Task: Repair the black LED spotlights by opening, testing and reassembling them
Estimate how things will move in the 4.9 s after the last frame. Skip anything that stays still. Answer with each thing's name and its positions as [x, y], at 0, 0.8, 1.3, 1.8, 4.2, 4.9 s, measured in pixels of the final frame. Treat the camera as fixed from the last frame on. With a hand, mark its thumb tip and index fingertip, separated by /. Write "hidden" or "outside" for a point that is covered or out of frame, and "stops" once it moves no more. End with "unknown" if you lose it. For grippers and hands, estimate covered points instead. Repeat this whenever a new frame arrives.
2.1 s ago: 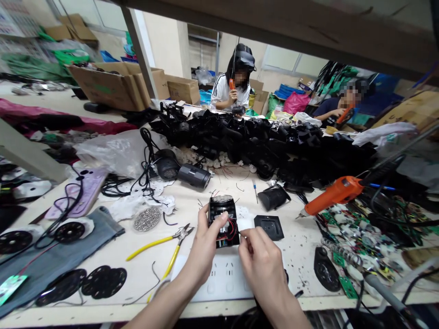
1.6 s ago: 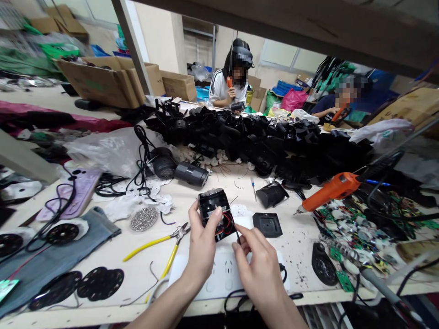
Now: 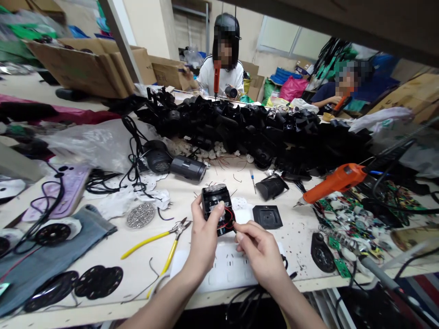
black LED spotlight body with power cord: [218, 209] [222, 217] [227, 227] [230, 231] [217, 262] [225, 241]
crumpled white tissue: [118, 204] [118, 204] [118, 204] [118, 204] [95, 208] [217, 216]
left hand: [218, 201]/[209, 194] [224, 202]/[220, 200] [228, 216]/[223, 207] [230, 223]/[222, 207] [216, 225]/[223, 219] [224, 221]/[226, 214]
right hand: [237, 232]/[228, 228] [240, 240]/[231, 231] [247, 232]/[245, 232] [239, 228]/[249, 234] [96, 207]/[102, 200] [229, 206]/[223, 213]

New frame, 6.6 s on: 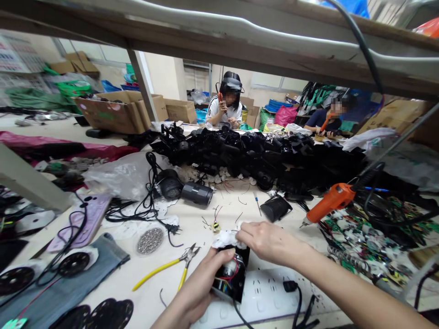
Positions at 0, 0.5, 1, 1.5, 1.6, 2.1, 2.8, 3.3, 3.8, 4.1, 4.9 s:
black LED spotlight body with power cord: [230, 272] [230, 269] [235, 271] [227, 257] [225, 256] [223, 255] [227, 253] [229, 251] stops
black spotlight cover half with bracket: [275, 208] [275, 208] [275, 208] [275, 211] [274, 211] [271, 211] [229, 243] [232, 241] stops
crumpled white tissue: [227, 239] [234, 233] [215, 207] [230, 198] stops
left hand: [234, 249]/[232, 248] [231, 248]/[230, 237] [238, 250]/[236, 241] [220, 234]/[230, 239] [218, 233]/[230, 238] [214, 230]/[229, 237] [214, 222]/[233, 232] [216, 220]/[239, 234] [215, 221]/[240, 236] [216, 221]/[240, 236] [218, 222]/[240, 232]
right hand: [248, 234]/[245, 243] [243, 242]/[242, 252] [240, 199]/[242, 185] [269, 216]/[275, 199] [270, 215]/[275, 198] [268, 217]/[274, 199] [230, 285]/[225, 222] [235, 264]/[229, 218] [234, 267]/[229, 220] [235, 271]/[228, 221] [235, 272]/[231, 221]

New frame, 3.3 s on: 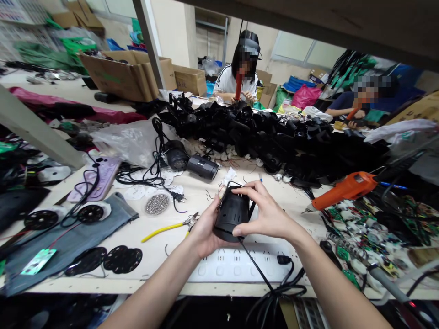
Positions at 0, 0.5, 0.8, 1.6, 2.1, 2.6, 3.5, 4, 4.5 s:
black LED spotlight body with power cord: [229, 222] [231, 223] [231, 223] [232, 224] [231, 226] [232, 226] [233, 226] [232, 215] [237, 266]
black spotlight cover half with bracket: [234, 213] [236, 215] [236, 216] [235, 215] [234, 217] [236, 217] [243, 216] [261, 204] [276, 276]
left hand: [219, 193]/[240, 210] [217, 194]/[241, 211] [219, 194]/[241, 211] [221, 196]/[241, 208] [227, 196]/[239, 205] [234, 203]/[239, 208] [235, 207]/[238, 210] [227, 204]/[236, 204] unknown
right hand: [233, 234]/[232, 193] [233, 236]/[232, 194] [232, 240]/[231, 196] [233, 240]/[233, 196] [234, 245]/[232, 198] [233, 241]/[233, 199] [233, 238]/[232, 198] [249, 233]/[245, 255] [266, 279]/[259, 283]

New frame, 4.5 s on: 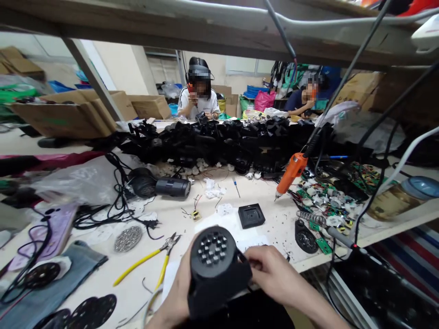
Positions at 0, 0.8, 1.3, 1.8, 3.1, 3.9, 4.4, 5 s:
black LED spotlight body with power cord: [214, 270] outside outside [281, 328] [273, 315] stops
black spotlight cover half with bracket: [221, 249] outside [292, 320] [287, 314] [282, 307] stops
right hand: [242, 272]/[237, 278] [269, 256]/[273, 251] [267, 258]/[270, 256] [272, 256]/[273, 252] outside outside outside outside

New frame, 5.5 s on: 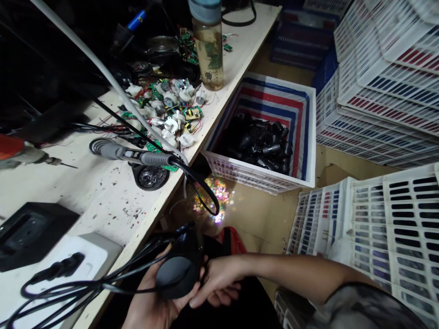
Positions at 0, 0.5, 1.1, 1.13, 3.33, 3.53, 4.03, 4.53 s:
black LED spotlight body with power cord: [179, 268] [174, 278] [167, 284] [167, 284] hidden outside outside outside
black spotlight cover half with bracket: [187, 248] [182, 255] [175, 258] [175, 258] hidden outside outside outside
left hand: [178, 253]/[190, 250] [174, 266]/[183, 257] [166, 271]/[179, 262] [166, 270]/[180, 262] unknown
right hand: [187, 313]/[215, 306] [185, 319]/[211, 311] [184, 319]/[209, 314] [183, 319]/[210, 314] unknown

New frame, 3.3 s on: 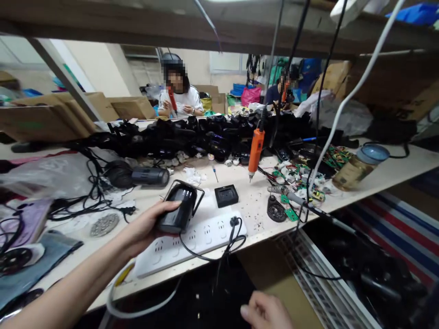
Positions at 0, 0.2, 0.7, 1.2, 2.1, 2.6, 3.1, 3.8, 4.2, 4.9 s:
black LED spotlight body with power cord: [176, 212] [182, 215] [181, 211] [183, 204] [183, 202] [184, 205] [184, 205] [182, 205] [178, 210] [164, 214]
black spotlight cover half with bracket: [182, 200] [172, 193] [155, 172] [147, 165] [132, 161] [130, 165] [128, 165] [121, 164] [101, 154] [192, 163]
left hand: [183, 203]/[181, 205] [185, 201]/[188, 206] [181, 196]/[186, 204] [182, 193]/[185, 199] [185, 193]/[189, 192] [176, 188]/[193, 195] [182, 189]/[192, 189] [180, 190]/[191, 191] [175, 192]/[187, 193] [156, 196]/[174, 203]

